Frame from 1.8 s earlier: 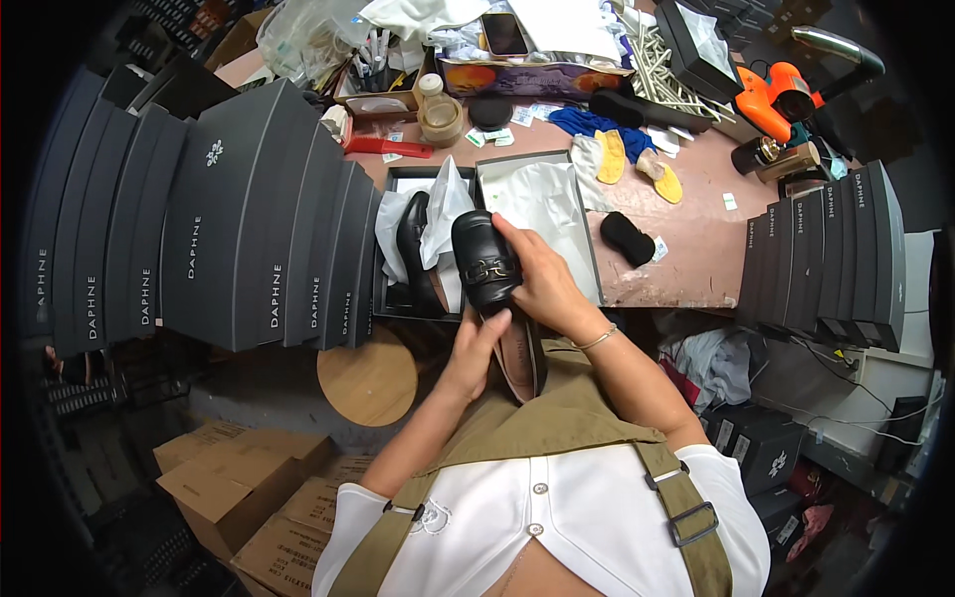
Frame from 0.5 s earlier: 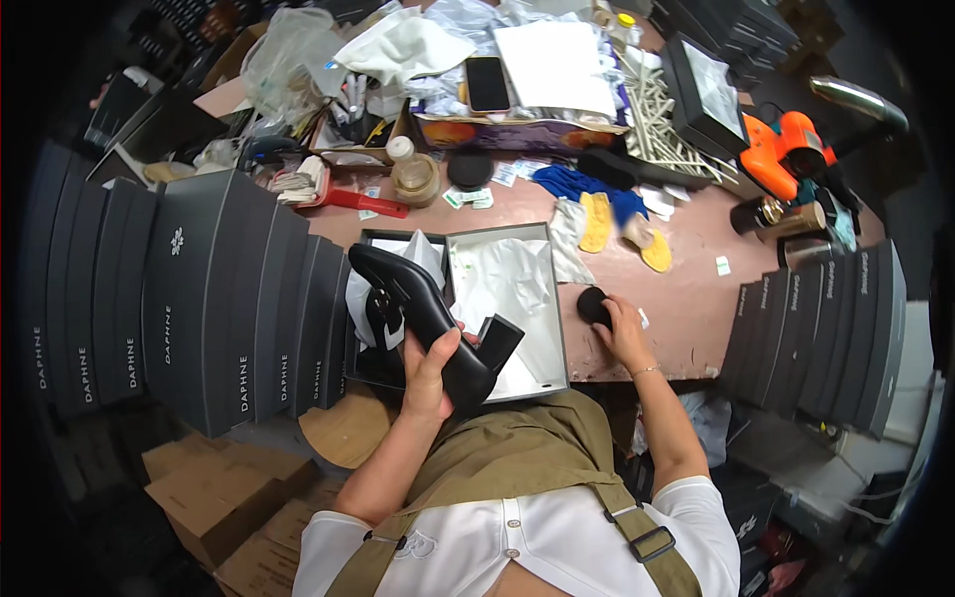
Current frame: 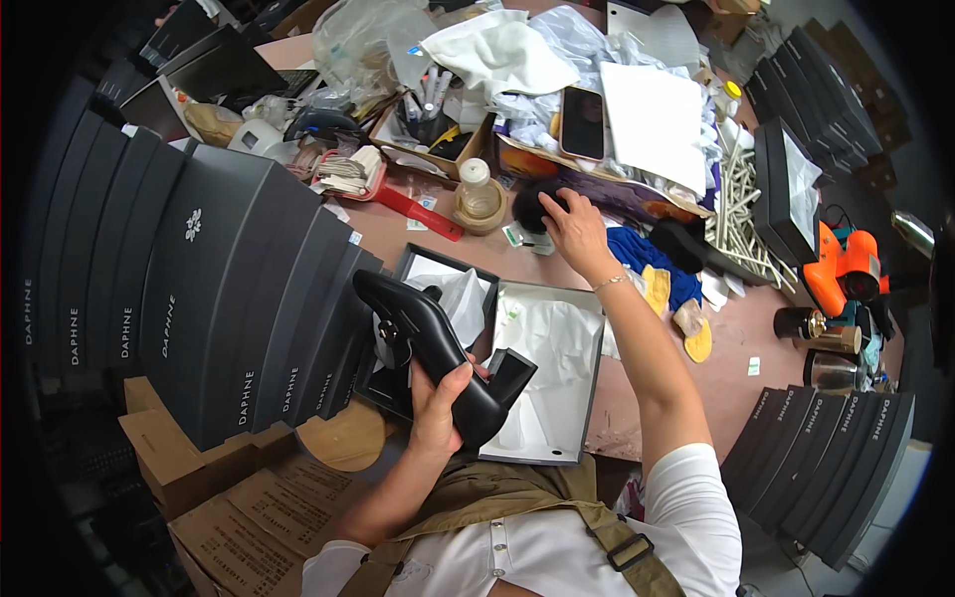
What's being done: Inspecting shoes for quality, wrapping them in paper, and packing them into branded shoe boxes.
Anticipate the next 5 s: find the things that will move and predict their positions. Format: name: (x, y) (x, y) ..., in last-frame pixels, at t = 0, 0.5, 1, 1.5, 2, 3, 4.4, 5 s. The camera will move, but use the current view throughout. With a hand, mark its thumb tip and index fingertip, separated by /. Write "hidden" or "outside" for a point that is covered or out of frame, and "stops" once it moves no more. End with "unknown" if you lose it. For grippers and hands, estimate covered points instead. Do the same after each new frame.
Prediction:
black heeled loafer: (440, 351) (436, 374) (419, 394) (417, 417) (436, 399) (464, 431) (462, 415) (462, 412)
black polishing sponge: (537, 204) (505, 395) (467, 493) (476, 502) (482, 530) (495, 532) (487, 512) (489, 500)
left hand: (463, 367)/(449, 336) (468, 393)/(452, 360) (438, 407)/(442, 388) (394, 396)/(438, 388) (429, 409)/(469, 400) (479, 408)/(510, 414) stops
right hand: (552, 222)/(549, 198) (500, 402)/(502, 387) (473, 454)/(477, 445) (507, 467)/(509, 458) (461, 501)/(478, 453) (500, 498)/(517, 463) (489, 496)/(490, 471) (505, 484)/(494, 461)

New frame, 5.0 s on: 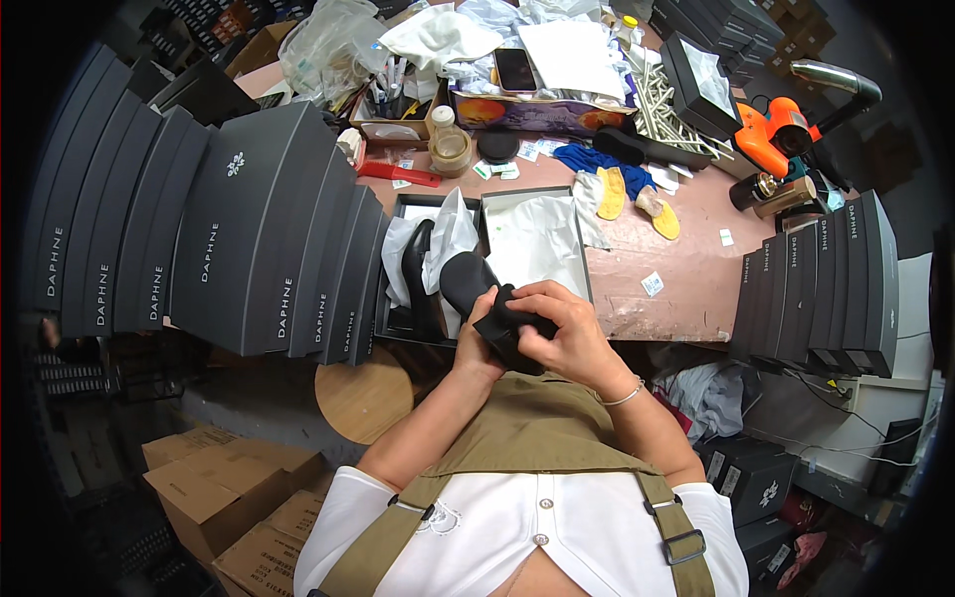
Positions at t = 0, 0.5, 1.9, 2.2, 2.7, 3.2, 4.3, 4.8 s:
black heeled loafer: (477, 297) (494, 301) (483, 239) (463, 240) (511, 242) (478, 301) (495, 322) (500, 330)
black polishing sponge: (522, 313) (623, 237) hidden (633, 238) (631, 258) (631, 258) (490, 123) (534, 189)
left hand: (488, 287)/(515, 291) (470, 272)/(501, 271) (464, 242)/(510, 247) (437, 238)/(493, 227) (498, 257)/(488, 233) (436, 284)/(490, 282) (441, 282)/(514, 276) (465, 292)/(523, 294)
right hand: (534, 325)/(517, 303) (624, 244)/(628, 228) (495, 355)/(478, 323) (631, 252)/(633, 234) (515, 305)/(544, 243) (485, 396)/(475, 375) (516, 155)/(505, 133) (510, 325)/(514, 319)

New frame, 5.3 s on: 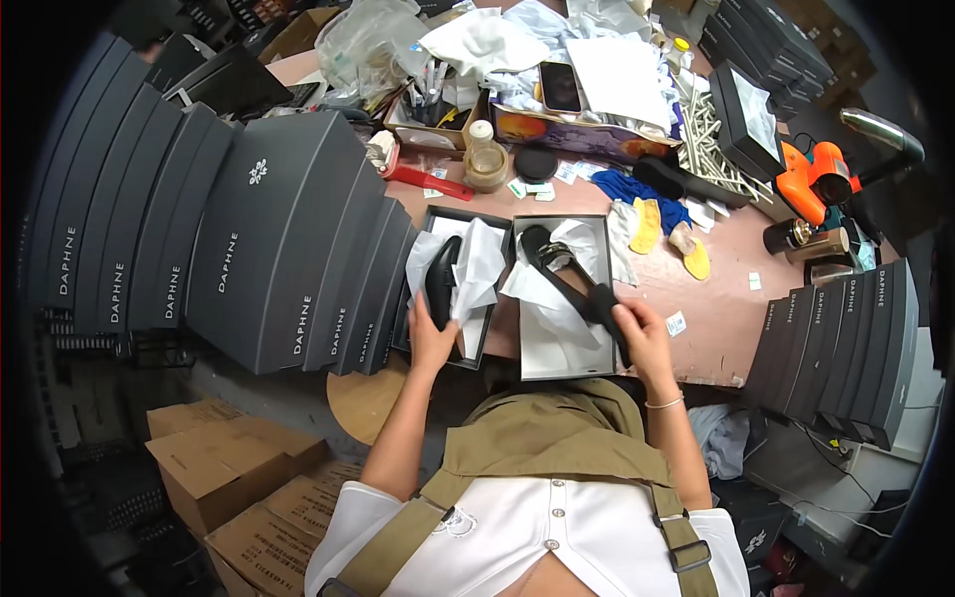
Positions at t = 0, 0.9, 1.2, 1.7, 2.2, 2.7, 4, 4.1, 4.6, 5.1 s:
black heeled loafer: (561, 273) (561, 273) (561, 273) (561, 273) (561, 273) (561, 273) (561, 273) (561, 273) (551, 267) (652, 297)
black heeled loafer: (442, 284) (495, 380) (500, 370) (461, 274) stops
black polishing sponge: (609, 316) (572, 276) (559, 262) (655, 417) (731, 590) (851, 257) (671, 270) (663, 270) (660, 262) (660, 262)
left hand: (453, 316)/(418, 282) (499, 388)/(535, 410) (505, 376)/(555, 383) (562, 314)/(582, 311) (664, 414)/(684, 416) (661, 432)/(675, 403) (457, 313)/(462, 304) (437, 303)/(441, 295) (551, 343)/(559, 311) (546, 334)/(549, 315)
right hand: (617, 306)/(613, 302) (528, 352)/(530, 334) (564, 270)/(566, 270) outside outside (843, 278)/(854, 271) (687, 259)/(696, 253) (681, 261)/(694, 255) (565, 325)/(566, 286) (662, 340)/(651, 314)

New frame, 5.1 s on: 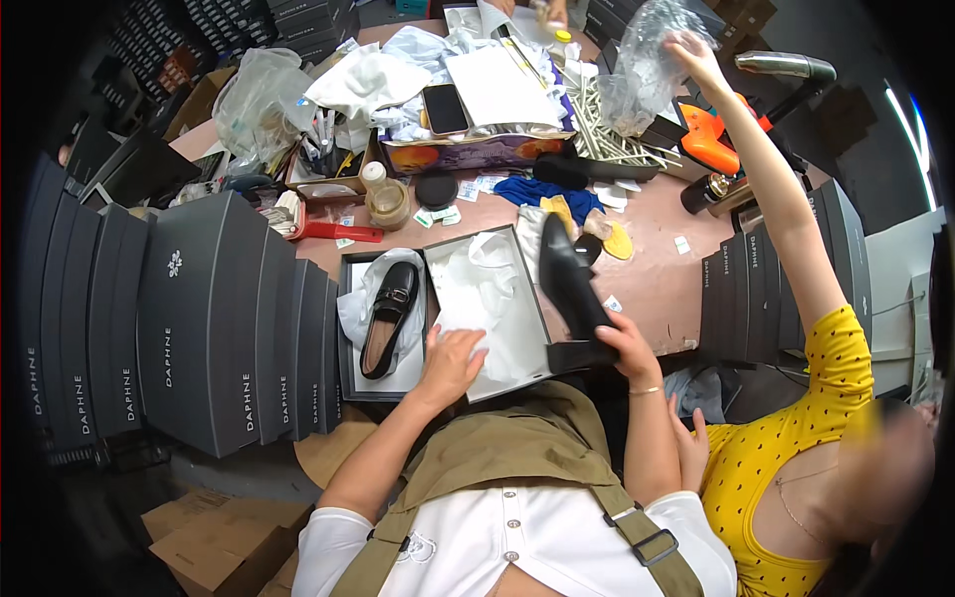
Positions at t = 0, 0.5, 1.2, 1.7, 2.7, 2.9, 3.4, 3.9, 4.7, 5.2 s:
black heeled loafer: (575, 294) (584, 300) (514, 371) (524, 364) hidden hidden (502, 364) stops
closed gray Daphne shoe box: hidden hidden hidden outside outside outside outside outside (576, 127) (538, 82)
left hand: (483, 355)/(481, 335) (497, 267)/(485, 269) (482, 381)/(482, 376) (442, 432)/(428, 422) outside outside outside outside (506, 349)/(495, 332) (451, 438)/(443, 432)
right hand: (596, 331)/(581, 309) (609, 340)/(595, 318) (537, 369)/(533, 353) (516, 321)/(523, 306) (441, 482)/(429, 471) (447, 499)/(435, 491) (450, 533)/(441, 520) (473, 494)/(427, 454) (638, 156)/(610, 152) (564, 104)/(555, 112)

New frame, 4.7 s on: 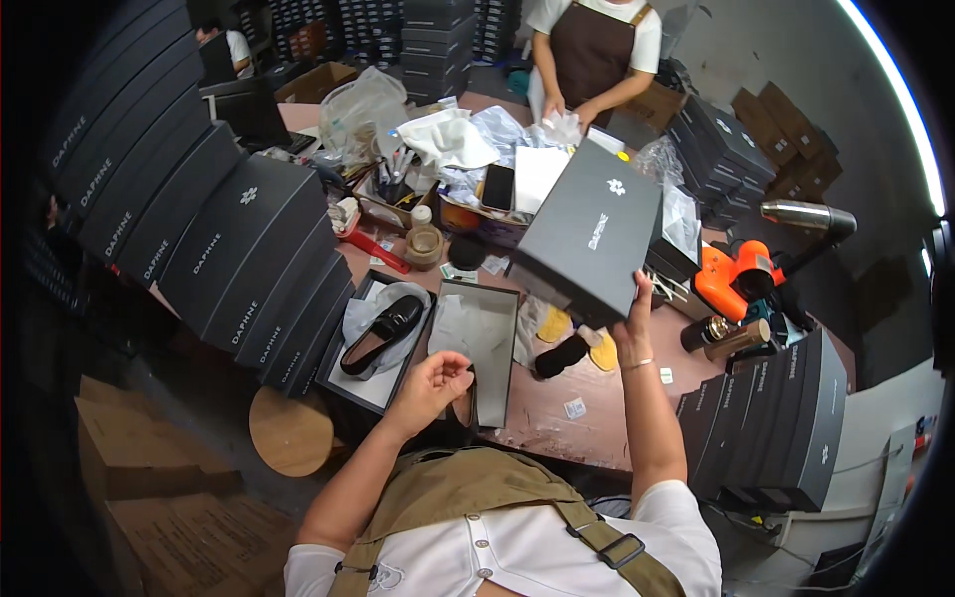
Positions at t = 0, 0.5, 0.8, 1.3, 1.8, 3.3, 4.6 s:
black heeled loafer: (464, 406) (464, 406) (459, 403) (486, 384) (456, 375) (557, 372) (449, 390)
closed gray Daphne shoe box: (589, 231) (584, 191) (578, 190) (578, 190) (578, 190) hidden hidden
white paper shoe sleeve: (470, 331) (470, 331) (460, 338) (469, 352) (466, 356) (466, 356) (472, 328)
left hand: (467, 378)/(465, 364) (392, 445)/(388, 439) (451, 379)/(442, 350) (453, 351)/(461, 332) (432, 356)/(431, 336) (355, 342)/(357, 327) (444, 331)/(462, 316)
right hand: (638, 272)/(618, 264) (599, 217)/(593, 223) (479, 396)/(487, 362) (505, 420)/(517, 386) (437, 437)/(464, 410) (560, 433)/(544, 403) (486, 423)/(483, 393)

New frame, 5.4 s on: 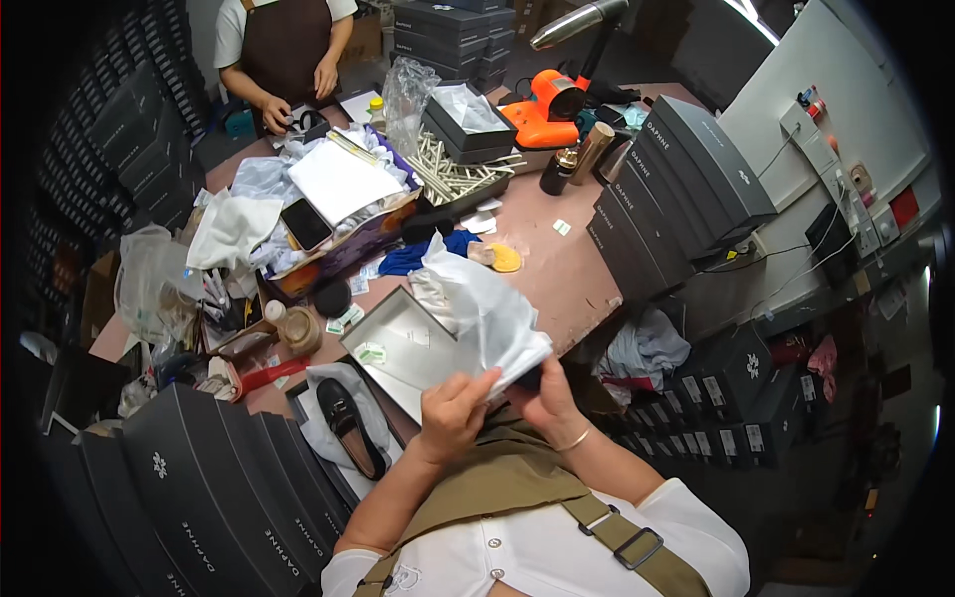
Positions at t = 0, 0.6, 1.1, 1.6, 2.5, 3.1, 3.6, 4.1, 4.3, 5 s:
black heeled loafer: (349, 427) (349, 427) (352, 429) (412, 383) (485, 358) (402, 454) (418, 442) hidden hidden hidden
white paper shoe sleeve: (485, 313) (545, 329) (529, 295) stops
white paper shoe sleeve: (328, 425) (328, 425) (328, 425) (328, 426) (347, 374) (319, 450) (313, 454) (406, 428) (397, 414) (359, 391)
left hand: (485, 393)/(504, 373) (556, 418)/(570, 396) (362, 451)/(343, 444) (386, 429)/(371, 413) (384, 391)/(375, 404) (347, 484)/(335, 456) (368, 476)/(360, 441) (456, 496)/(462, 478) (488, 508)/(497, 490) (360, 426)/(376, 408)
right hand: (531, 344)/(507, 333) (536, 327)/(529, 320) (420, 430)/(403, 401) (443, 433)/(437, 388) (544, 363)/(478, 376) (408, 443)/(398, 434) (449, 407)/(419, 426) (424, 412)/(404, 394) (436, 425)/(413, 404) (416, 463)/(392, 443)

